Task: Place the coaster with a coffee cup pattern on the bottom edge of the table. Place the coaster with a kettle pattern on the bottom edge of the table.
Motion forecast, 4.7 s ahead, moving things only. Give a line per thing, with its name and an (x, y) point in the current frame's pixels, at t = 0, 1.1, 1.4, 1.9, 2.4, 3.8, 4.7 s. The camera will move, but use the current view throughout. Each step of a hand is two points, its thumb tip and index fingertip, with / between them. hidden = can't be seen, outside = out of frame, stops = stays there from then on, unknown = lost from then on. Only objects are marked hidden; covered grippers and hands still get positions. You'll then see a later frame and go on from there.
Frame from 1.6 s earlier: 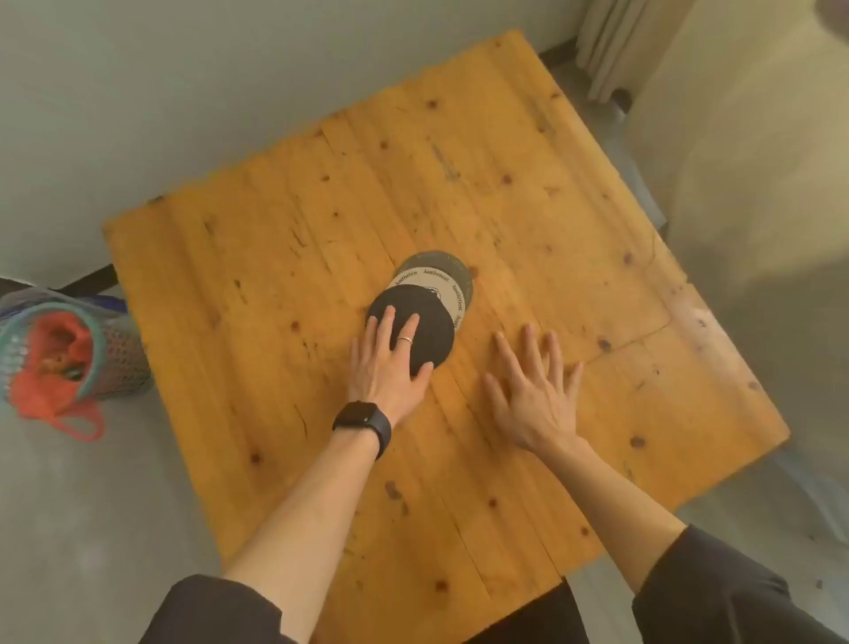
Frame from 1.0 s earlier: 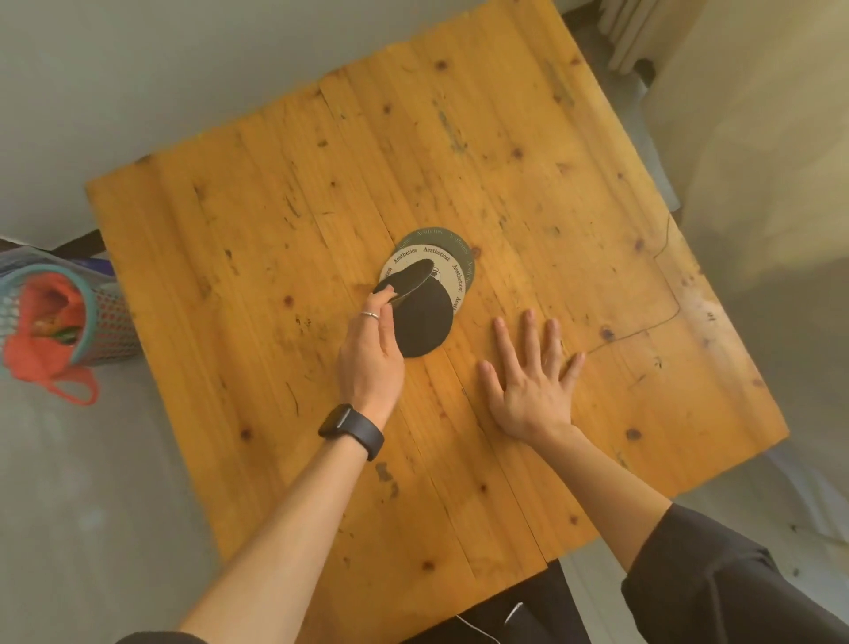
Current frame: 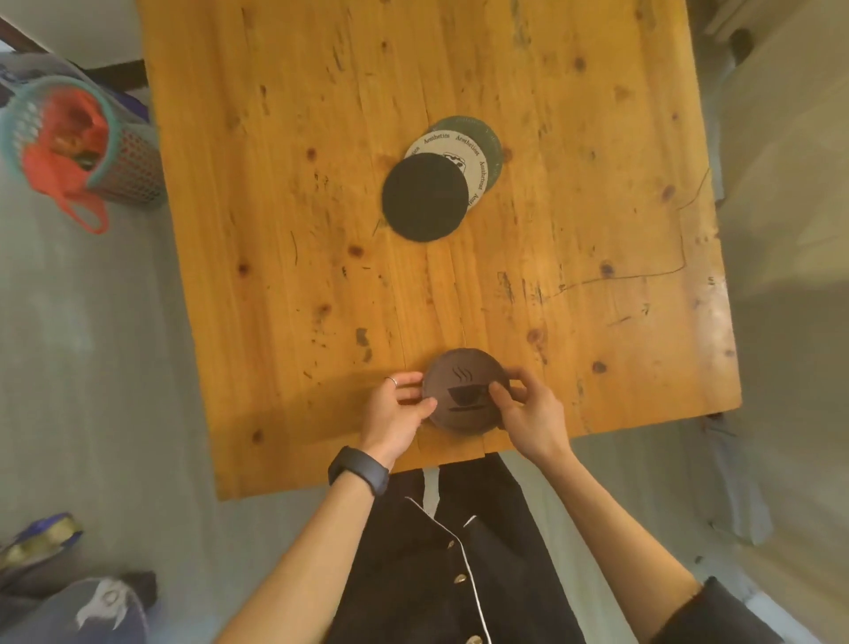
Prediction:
gray kettle coaster: (424, 197) (424, 197) (424, 197) (424, 197) (429, 196) outside outside
left hand: (433, 402)/(424, 377) (443, 396)/(432, 376) (442, 408)/(445, 380) (398, 250)/(369, 210) (401, 256)/(371, 208) outside outside
right hand: (492, 381)/(496, 374) (508, 382)/(513, 373) (508, 389)/(509, 385) (440, 226)/(475, 207) (444, 213)/(460, 204) outside outside

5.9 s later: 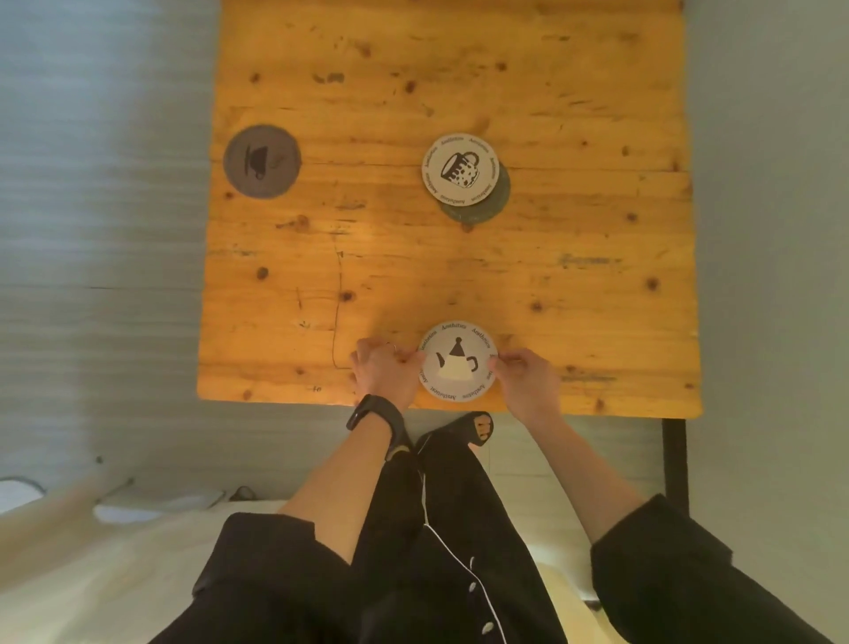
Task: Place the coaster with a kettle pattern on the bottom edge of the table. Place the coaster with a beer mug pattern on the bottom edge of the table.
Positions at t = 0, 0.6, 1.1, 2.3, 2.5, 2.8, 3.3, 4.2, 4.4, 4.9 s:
cream beer mug coaster: (460, 170) (460, 170) (460, 170) (473, 216) (501, 310) (573, 428) (792, 479) (841, 214) (775, 172) (666, 166)
left hand: (423, 351)/(416, 354) (426, 355)/(421, 360) (421, 352)/(418, 341) (439, 233)/(424, 231) (471, 295)/(462, 275) (544, 404)/(541, 374) (778, 449)/(742, 425) (824, 217)/(787, 227) (767, 194)/(731, 202) (669, 190)/(653, 205)
right hand: (493, 356)/(496, 357) (496, 353)/(498, 353) (487, 361)/(489, 347) (481, 231)/(477, 235) (494, 346)/(489, 350) (615, 452)/(606, 442) outside outside (821, 135)/(807, 141) (677, 128)/(666, 130)

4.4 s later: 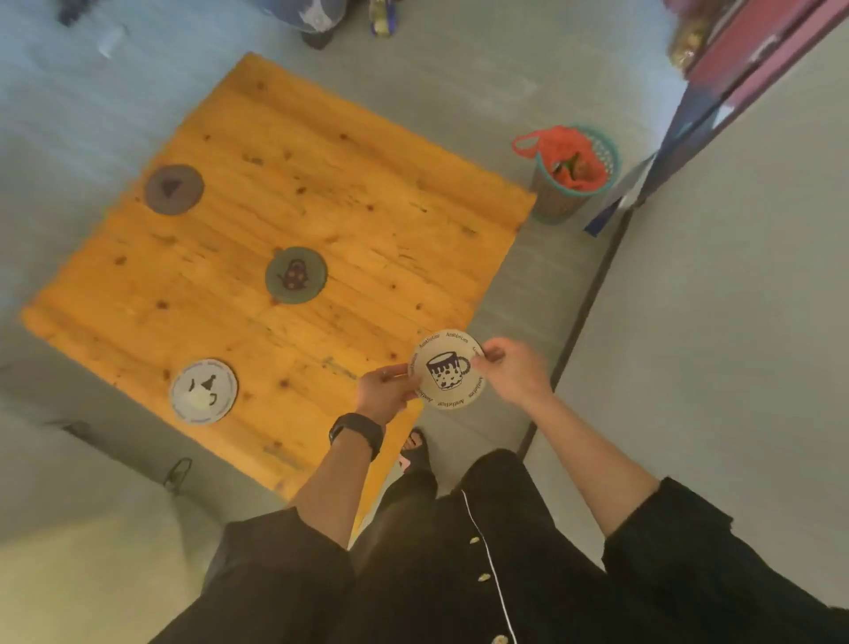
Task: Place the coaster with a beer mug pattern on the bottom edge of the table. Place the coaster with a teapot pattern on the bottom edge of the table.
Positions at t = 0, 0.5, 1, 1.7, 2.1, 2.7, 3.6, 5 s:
cream beer mug coaster: (448, 369) (423, 329) stops
green teapot coaster: (296, 275) (296, 275) (296, 275) (296, 275) (296, 275) (295, 276) (449, 189) (409, 74)
left hand: (421, 381)/(412, 375) (403, 347)/(396, 353) (401, 344)/(397, 349) (401, 349)/(395, 346) (374, 330)/(369, 334) (299, 282)/(269, 298) (435, 195)/(422, 197) (422, 93)/(413, 103)
right hand: (471, 357)/(474, 358) (437, 307)/(438, 306) (428, 305)/(430, 301) (429, 303)/(425, 299) (412, 293)/(406, 289) (365, 272)/(344, 234) (475, 184)/(476, 187) (406, 46)/(396, 42)

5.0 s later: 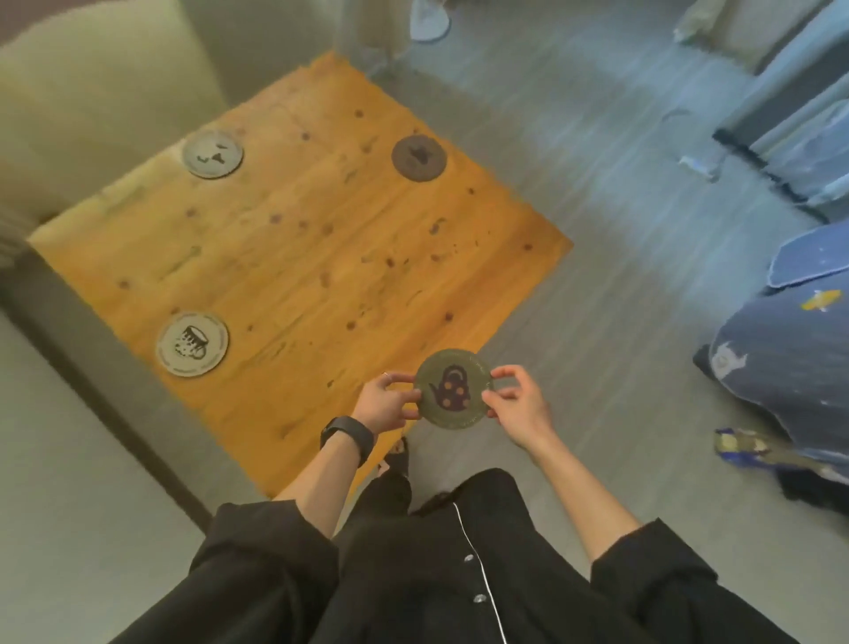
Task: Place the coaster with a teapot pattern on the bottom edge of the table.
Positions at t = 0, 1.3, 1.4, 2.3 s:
green teapot coaster: (452, 388) (427, 336) stops
left hand: (416, 396)/(417, 385) (403, 354)/(401, 357) (403, 352)/(401, 357) (408, 351)/(395, 346)
right hand: (482, 389)/(488, 376) (445, 314)/(449, 315) (444, 313)/(448, 314) (439, 317)/(438, 318)

